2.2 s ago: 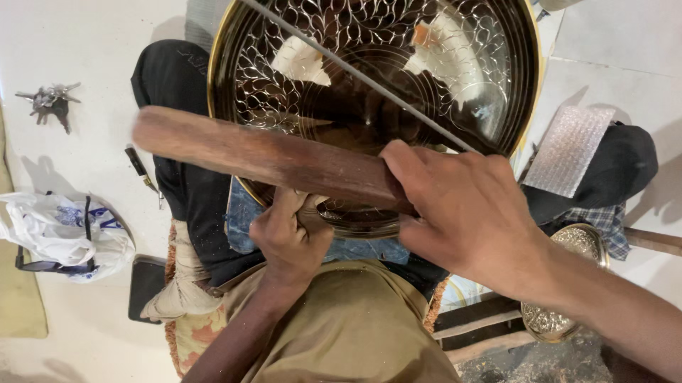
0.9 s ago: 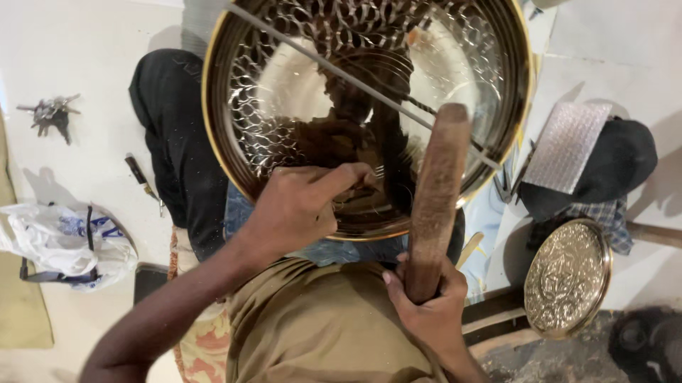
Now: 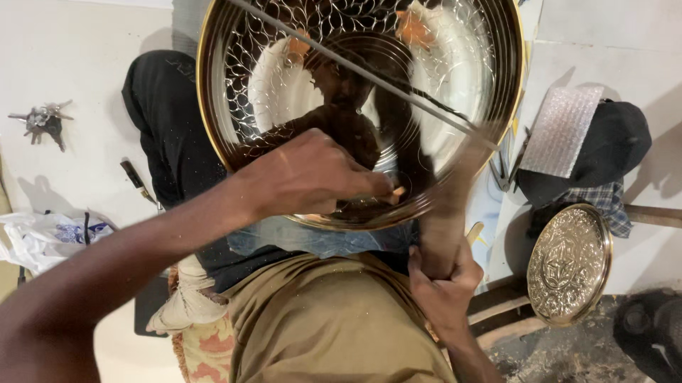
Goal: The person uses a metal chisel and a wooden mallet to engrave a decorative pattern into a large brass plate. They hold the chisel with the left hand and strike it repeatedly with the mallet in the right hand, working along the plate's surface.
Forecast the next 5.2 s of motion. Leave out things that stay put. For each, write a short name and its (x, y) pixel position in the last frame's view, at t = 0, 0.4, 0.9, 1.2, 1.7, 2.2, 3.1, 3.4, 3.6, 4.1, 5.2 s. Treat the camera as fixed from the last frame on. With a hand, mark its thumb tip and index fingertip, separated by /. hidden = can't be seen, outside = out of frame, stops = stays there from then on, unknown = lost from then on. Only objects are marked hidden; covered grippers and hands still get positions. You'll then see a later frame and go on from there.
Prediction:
wooden mallet stick: (453, 202) (410, 232) (442, 266) (409, 213) (413, 147) (327, 142) (394, 137) (447, 165) (422, 170) (447, 184) (422, 180)
small metal chisel: (392, 194) hidden hidden hidden hidden hidden hidden (373, 183) (367, 167) (391, 177) (382, 196)
left hand: (337, 174)/(390, 183) (354, 198)/(348, 195) (366, 199)/(375, 203) (340, 187)/(386, 197) (319, 189)/(353, 162) (320, 191)/(329, 166) (326, 183)/(367, 163) (336, 188)/(375, 177) (337, 176)/(373, 164) (352, 181)/(400, 169) (344, 180)/(389, 187)
right hand: (411, 250)/(429, 237) (410, 273)/(422, 265) (415, 262)/(429, 259) (402, 273)/(415, 261) (416, 226)/(430, 200) (423, 214)/(429, 175) (408, 220)/(426, 195) (402, 230)/(423, 218) (390, 240)/(410, 232) (386, 254)/(408, 235) (391, 254)/(413, 241)

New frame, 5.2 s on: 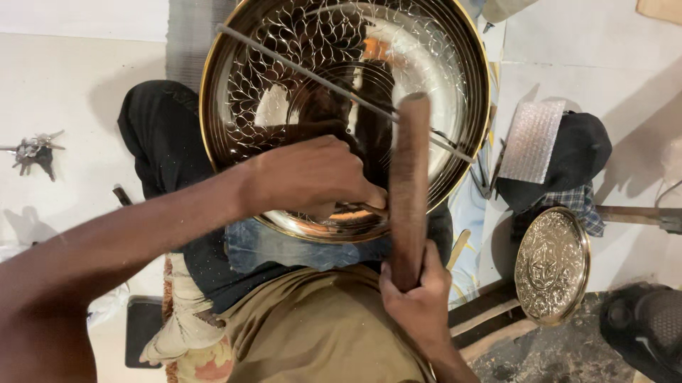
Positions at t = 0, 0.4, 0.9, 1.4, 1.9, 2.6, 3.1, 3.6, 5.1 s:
wooden mallet stick: (409, 191) (397, 169) (327, 125) (320, 143) (357, 169) (392, 213) (372, 165) (327, 151) (460, 171)
small metal chisel: (373, 209) (360, 182) (327, 179) (316, 183) hidden hidden hidden hidden (360, 196)
left hand: (336, 195)/(379, 199) (320, 189)/(359, 176) (306, 200)/(320, 169) (303, 203)/(318, 171) (313, 195)/(355, 176) (325, 194)/(353, 202) (318, 200)/(354, 178) (303, 205)/(327, 181) (312, 201)/(362, 185)
right hand: (385, 265)/(405, 251) (405, 250)/(424, 229) (420, 227)/(423, 187) (424, 235)/(411, 197) (403, 255)/(413, 223) (386, 277)/(403, 265) (410, 252)/(423, 219) (414, 242)/(410, 201) (390, 265)/(412, 243)

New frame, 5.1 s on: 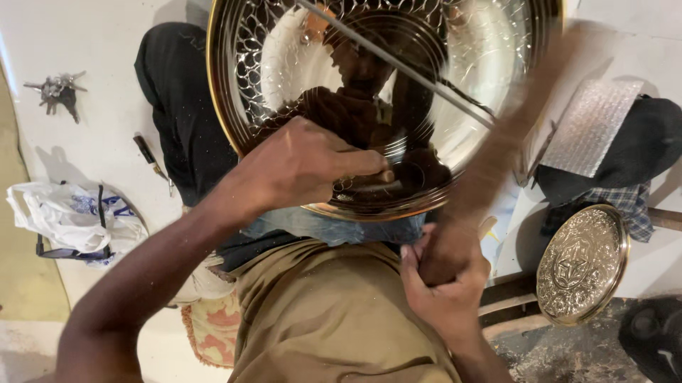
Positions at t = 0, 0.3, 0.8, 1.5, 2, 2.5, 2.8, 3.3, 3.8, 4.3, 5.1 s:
wooden mallet stick: (499, 154) (435, 165) (468, 145) (305, 152) (329, 134) (458, 161) (422, 165) (471, 147) (446, 125) (317, 154) (245, 112)
small metal chisel: (382, 170) (392, 191) (324, 156) hidden hidden (381, 189) (380, 178) (378, 159) (359, 161) (342, 170) (315, 185)
left hand: (331, 170)/(385, 159) (380, 182)/(398, 177) (323, 158)/(331, 128) (310, 182)/(317, 156) (321, 184)/(346, 165) (346, 168)/(386, 168) (347, 166)/(392, 174) (324, 162)/(375, 154) (321, 168)/(355, 161) (303, 184)/(317, 165) (297, 188)/(301, 162)
right hand: (405, 245)/(431, 225) (398, 246)/(420, 233) (402, 254)/(422, 239) (433, 227)/(437, 187) (422, 226)/(436, 180) (408, 244)/(432, 234) (393, 262)/(414, 250) (417, 245)/(438, 231) (440, 231)/(455, 194) (458, 216)/(463, 185) (421, 195)/(416, 150)

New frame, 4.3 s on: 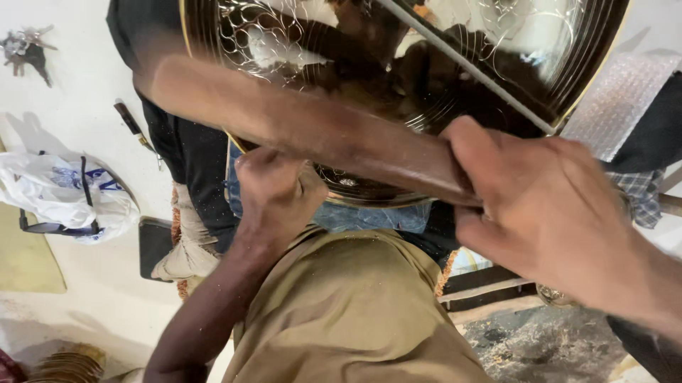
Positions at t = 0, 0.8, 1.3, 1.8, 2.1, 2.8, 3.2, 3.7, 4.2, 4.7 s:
wooden mallet stick: (318, 130) (236, 83) (308, 115) (357, 108) (381, 148) (449, 150) (389, 105) (297, 106) (268, 89) (275, 107)
small metal chisel: (344, 148) (314, 164) hidden hidden hidden (330, 139) (336, 145) (327, 152) (319, 159) (310, 170)
left hand: (302, 162)/(317, 143) (295, 165)/(300, 138) (312, 170)/(329, 143) (324, 173)/(364, 141) (317, 161)/(359, 160) (328, 143)/(348, 121) (301, 168)/(331, 128) (306, 177)/(322, 136) (303, 175)/(306, 141) (303, 175)/(298, 148)
right hand: (466, 202)/(475, 170) (431, 182)/(429, 133) (455, 185)/(462, 162) (439, 223)/(456, 182) (407, 237)/(426, 216) (395, 241)/(414, 226) (415, 215)/(437, 186) (441, 209)/(446, 166) (457, 196)/(459, 168) (443, 215)/(434, 162)

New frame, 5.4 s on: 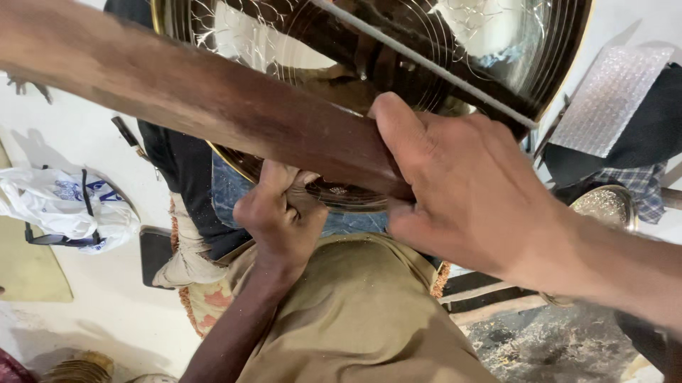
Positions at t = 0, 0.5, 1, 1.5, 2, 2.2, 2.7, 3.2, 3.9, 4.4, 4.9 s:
wooden mallet stick: (218, 104) (361, 86) (411, 115) (406, 172) (430, 140) (326, 117) (240, 99) (271, 125) (474, 186) (480, 250) (414, 196)
small metal chisel: (312, 166) (321, 160) (359, 165) (367, 192) (290, 165) (301, 162) hidden hidden (380, 163) (368, 203) (371, 178)
left hand: (304, 194)/(296, 162) (302, 190)/(319, 156) (301, 187)/(346, 159) (326, 182)/(380, 189) (304, 166)/(290, 146) (293, 176)/(297, 151) (309, 182)/(300, 170) (320, 179)/(308, 171) (336, 178)/(391, 155) (347, 190)/(387, 208) (333, 173)/(360, 178)
right hand: (405, 195)/(388, 133) (426, 211)/(433, 173) (416, 224)/(435, 186) (386, 250)/(406, 240) (386, 246)/(409, 228) (394, 228)/(412, 193) (431, 215)/(439, 169) (431, 206)/(436, 163) (411, 249)/(430, 237) (405, 249)/(414, 248) (409, 248)/(425, 232)

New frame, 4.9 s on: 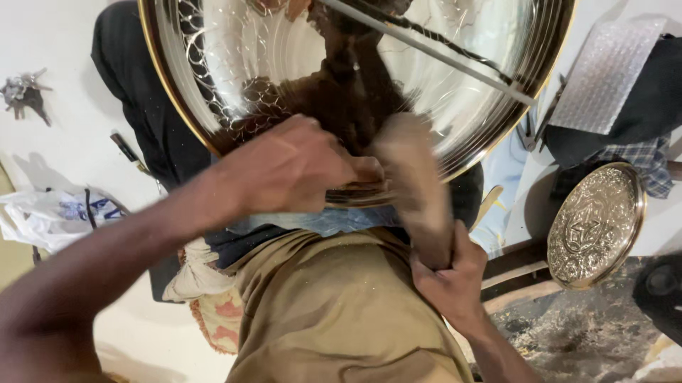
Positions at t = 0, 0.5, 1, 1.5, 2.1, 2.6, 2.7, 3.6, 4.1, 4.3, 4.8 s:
wooden mallet stick: (418, 189) (378, 114) (268, 130) (363, 82) (462, 188) (424, 220) (401, 217) (465, 190) (487, 237) (476, 228) (404, 146)
small metal chisel: (373, 176) (310, 160) (324, 160) (336, 160) (368, 186) (364, 199) (351, 195) (384, 170) (373, 191) (375, 189) (368, 167)
left hand: (334, 173)/(362, 177) (304, 166)/(307, 151) (297, 178)/(302, 167) (311, 194)/(330, 154) (309, 179)/(368, 172) (342, 187)/(362, 193) (351, 198)/(382, 200) (366, 192)/(393, 173) (349, 171)/(397, 186) (338, 169)/(383, 180) (311, 177)/(361, 160)
right hand: (416, 243)/(432, 225) (410, 225)/(432, 205) (404, 178)/(397, 120) (444, 196)/(449, 163) (417, 252)/(434, 237) (416, 243)/(435, 230) (411, 242)/(428, 230) (407, 234)/(426, 224) (412, 236)/(421, 237) (413, 237)/(427, 227) (424, 228)/(438, 203)

